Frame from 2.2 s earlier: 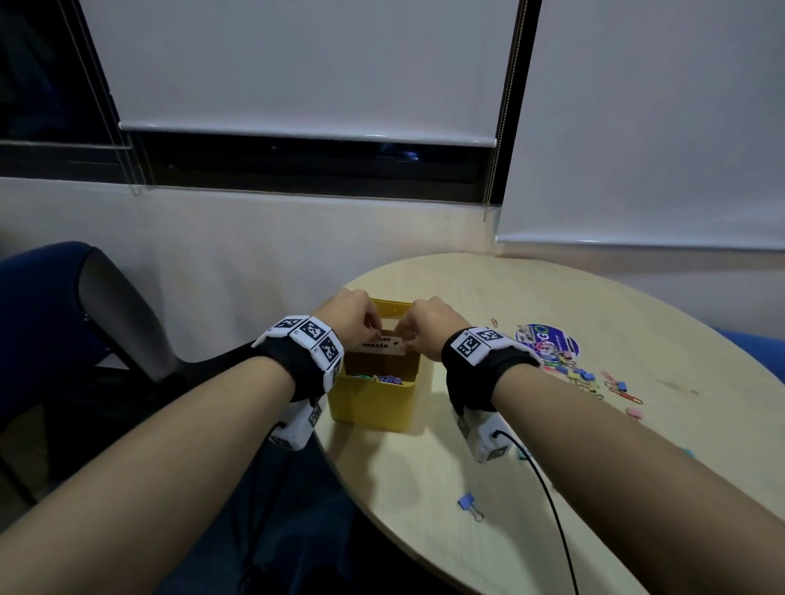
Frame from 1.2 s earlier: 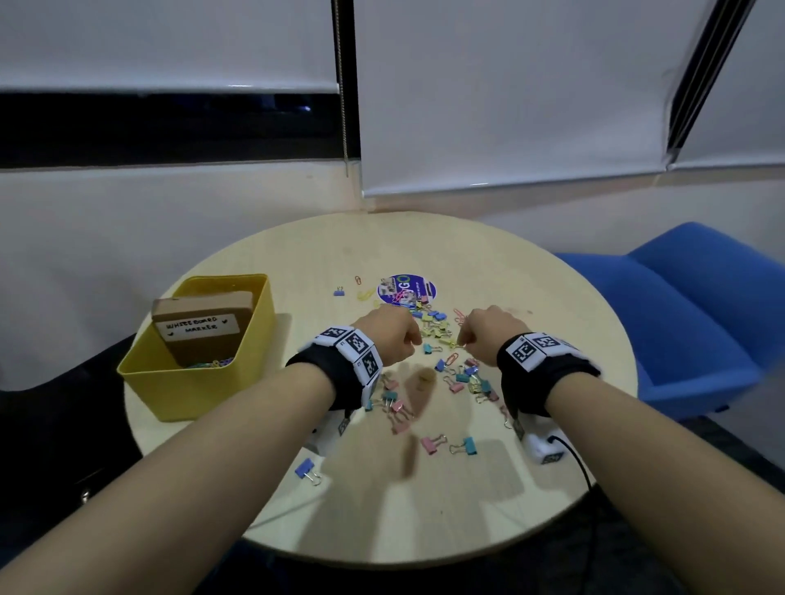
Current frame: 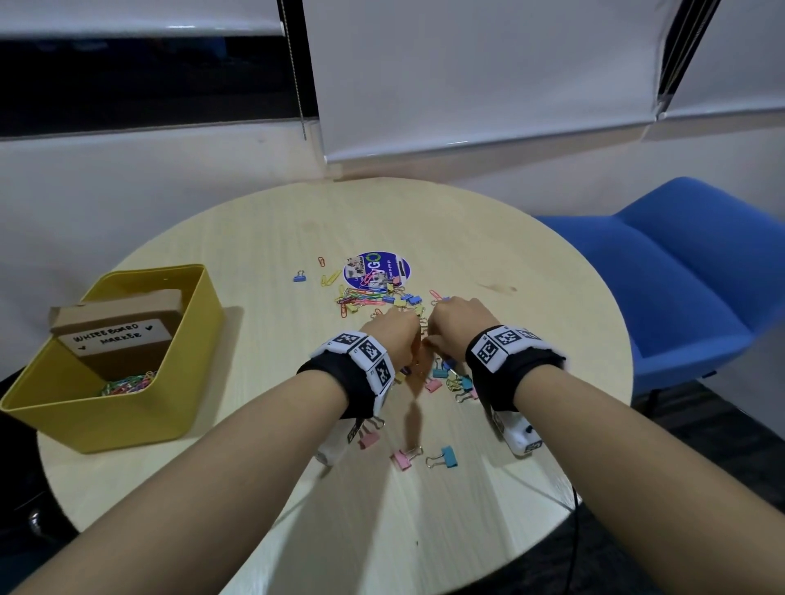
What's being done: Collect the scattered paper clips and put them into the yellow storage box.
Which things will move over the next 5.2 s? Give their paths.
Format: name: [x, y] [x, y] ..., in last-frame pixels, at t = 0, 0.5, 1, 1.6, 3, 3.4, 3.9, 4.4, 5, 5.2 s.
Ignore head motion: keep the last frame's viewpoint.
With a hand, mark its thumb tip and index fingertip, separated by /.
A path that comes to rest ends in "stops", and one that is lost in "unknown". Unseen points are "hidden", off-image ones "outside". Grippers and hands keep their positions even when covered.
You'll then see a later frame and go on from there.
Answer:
red paper clips: [435, 296] [435, 296] [435, 296] [435, 296] hidden hidden [444, 309] [446, 310] [452, 312] [446, 299]
small blue binder clip: [446, 302] [446, 302] [446, 302] [446, 302] [440, 303] [442, 312] [440, 329] stops
left hand: [404, 344]/[409, 339] [399, 350]/[410, 351] [399, 344]/[413, 345] [391, 318]/[409, 310] [426, 302]/[430, 292] [428, 311]/[431, 310] [417, 317]/[429, 316] [419, 316]/[418, 316] [408, 296]/[409, 299] [378, 284]/[381, 287]
right hand: [427, 332]/[438, 333] [446, 312]/[460, 326] [486, 327]/[460, 324] [462, 313]/[461, 313] [460, 309]/[443, 299] [453, 313]/[436, 309] [456, 310]/[441, 304] [457, 311]/[445, 308] [465, 313]/[453, 311] [460, 298]/[447, 300]

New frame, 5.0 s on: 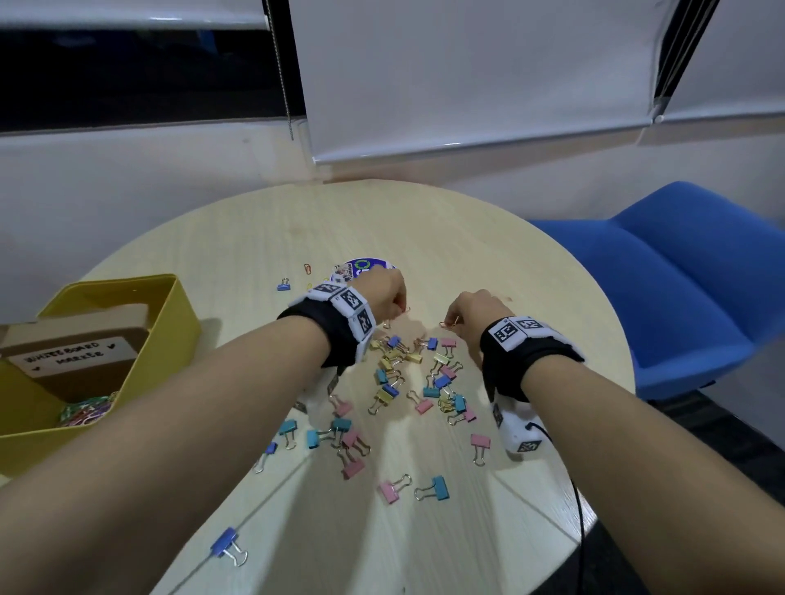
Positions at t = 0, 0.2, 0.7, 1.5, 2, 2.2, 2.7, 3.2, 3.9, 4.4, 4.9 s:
red paper clips: [445, 325] [439, 313] [222, 333] hidden hidden hidden hidden hidden hidden hidden hidden
bunch of red and pink paper clips: hidden hidden hidden hidden hidden hidden hidden [360, 323] [341, 345] stops
left hand: [398, 309]/[400, 311] [365, 297]/[369, 299] [179, 316]/[186, 314] [32, 340]/[51, 333] [252, 311]/[256, 323] [299, 307]/[309, 313] [330, 312]/[341, 307] [331, 319]/[337, 322] [309, 346]/[312, 347] [332, 379]/[344, 353] [333, 366]/[327, 365]
right hand: [459, 325]/[446, 323] [453, 311]/[440, 312] [241, 334]/[237, 326] [103, 329]/[114, 322] [348, 289]/[342, 291] [375, 305]/[372, 306] [363, 315]/[358, 315] [364, 325]/[355, 319] [354, 345]/[344, 342] [359, 341]/[353, 345] [354, 345]/[340, 340]

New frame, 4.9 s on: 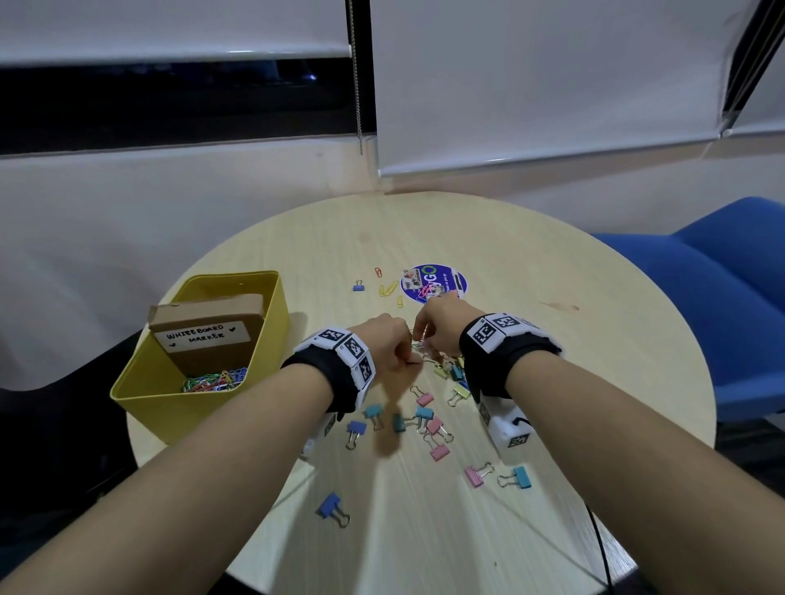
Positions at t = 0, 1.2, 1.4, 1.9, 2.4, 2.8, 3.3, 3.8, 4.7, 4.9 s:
bunch of red and pink paper clips: [422, 345] [308, 312] [249, 324] hidden hidden hidden hidden hidden hidden hidden
dark red paper clips: [412, 362] [264, 308] [198, 311] hidden hidden hidden hidden hidden hidden hidden
left hand: [411, 360]/[404, 359] [254, 297]/[272, 297] [190, 298]/[208, 298] [203, 313]/[211, 313] [345, 325]/[351, 329] [393, 333]/[407, 317] [395, 341]/[401, 336] [395, 353]/[391, 356] [404, 358]/[388, 363] [397, 353]/[389, 355]
right hand: [430, 342]/[416, 337] [296, 303]/[285, 302] [235, 304]/[226, 299] [244, 305]/[229, 304] [431, 308]/[418, 308] [433, 330]/[421, 316] [435, 346]/[427, 332] [428, 350]/[438, 346] [431, 353]/[427, 347] [431, 351]/[426, 345]

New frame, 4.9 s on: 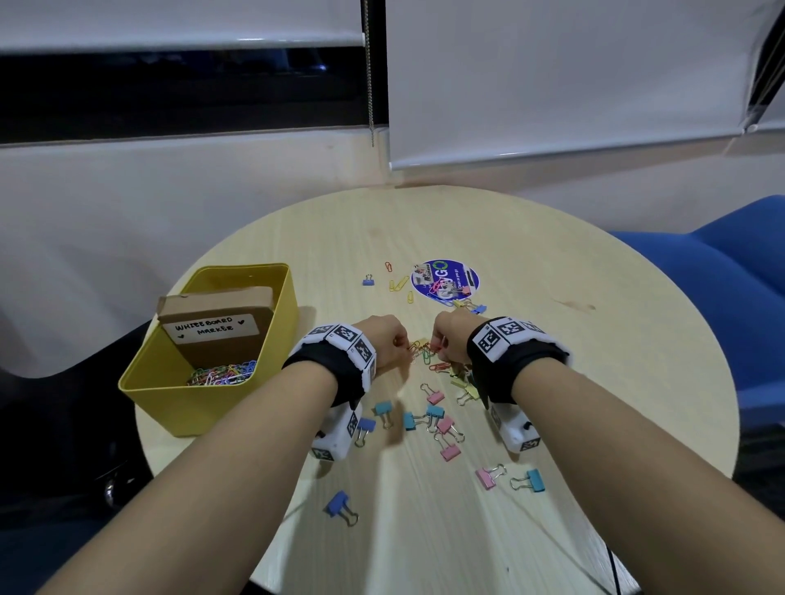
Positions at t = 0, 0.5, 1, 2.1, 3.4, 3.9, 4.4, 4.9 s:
orange paper clip: [415, 347] [412, 347] [388, 329] hidden hidden hidden hidden hidden
red paper clip: hidden [435, 336] [398, 309] hidden hidden hidden hidden hidden
red and green paper clips: [439, 367] [439, 367] [439, 367] [439, 367] [439, 367] [441, 358] [439, 355] [376, 347]
left hand: [407, 349]/[399, 352] [403, 346]/[398, 351] [375, 331]/[376, 328] [314, 315]/[324, 319] [399, 351]/[412, 350] [420, 348]/[425, 338] [413, 358]/[419, 360] [381, 344]/[391, 348]
right hand: [442, 349]/[436, 342] [442, 338]/[445, 338] [407, 318]/[404, 310] [367, 296]/[357, 301] [462, 346]/[450, 340] [445, 359]/[443, 358] [446, 368]/[437, 357] [434, 329]/[435, 328]

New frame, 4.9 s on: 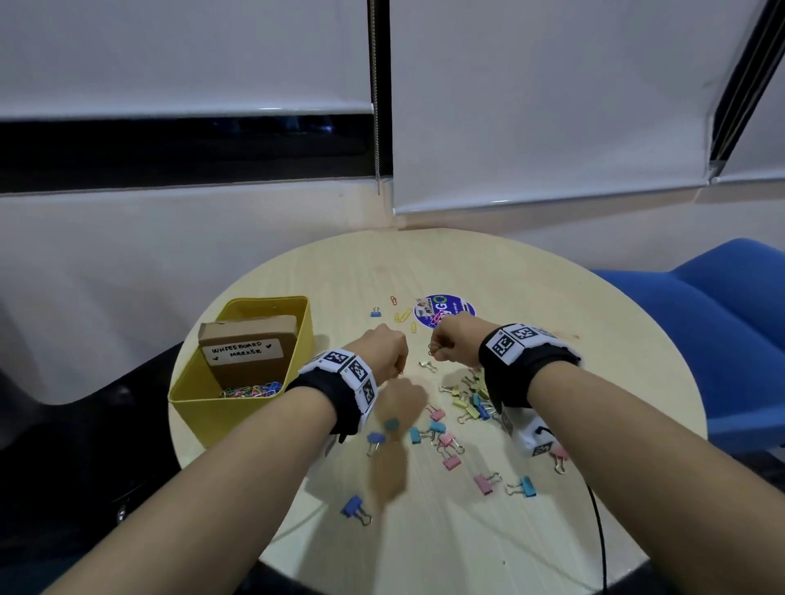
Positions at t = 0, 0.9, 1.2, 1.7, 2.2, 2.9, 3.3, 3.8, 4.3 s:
red and green paper clips: [383, 370] [249, 351] hidden hidden hidden hidden hidden hidden hidden
left hand: [389, 366]/[397, 370] [220, 339]/[233, 336] [237, 344]/[247, 333] [339, 330]/[342, 337] [397, 325]/[396, 323] [391, 317]/[393, 313] [392, 316]/[394, 315] [393, 317]/[394, 316] [385, 341]/[390, 340]
right hand: [435, 353]/[436, 352] [252, 354]/[251, 343] [267, 346]/[261, 345] [397, 325]/[391, 319] [430, 328]/[420, 321] [423, 328]/[430, 321] [427, 328]/[431, 324] [426, 331]/[422, 324] [414, 357]/[412, 356]

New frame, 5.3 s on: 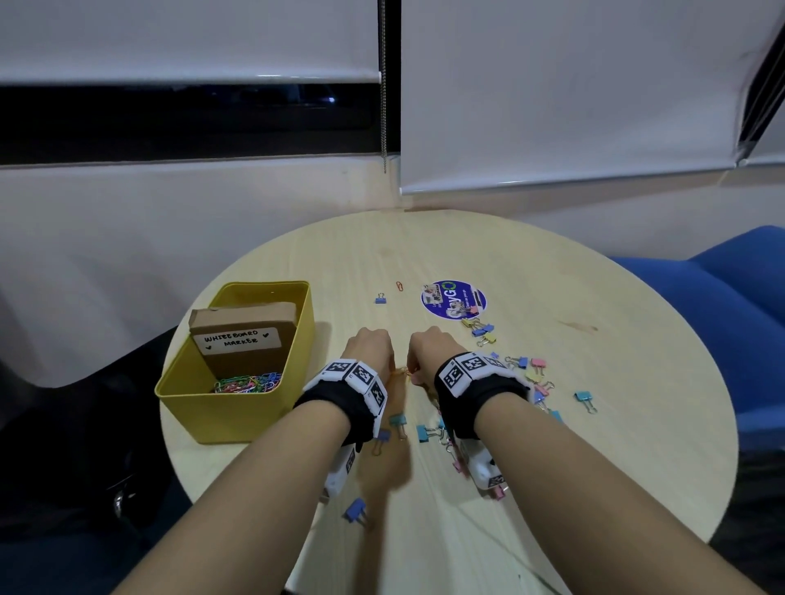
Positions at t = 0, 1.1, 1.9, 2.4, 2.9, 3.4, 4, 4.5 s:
yellow paper clip: [400, 371] [387, 358] [337, 326] [244, 327] hidden hidden hidden hidden
pink paper clips: hidden [411, 365] [361, 340] hidden hidden hidden hidden hidden
left hand: [379, 360]/[383, 357] [369, 355]/[376, 353] [315, 334]/[329, 323] [220, 327]/[241, 322] [268, 322]/[267, 322] [416, 346]/[419, 348] [445, 358]/[447, 356] [445, 354]/[438, 349]
right hand: [417, 372]/[415, 359] [412, 359]/[410, 356] [368, 336]/[363, 326] [270, 336]/[254, 335] [320, 327]/[303, 326] [532, 332]/[510, 332] [578, 361]/[551, 351] [542, 352]/[529, 340]

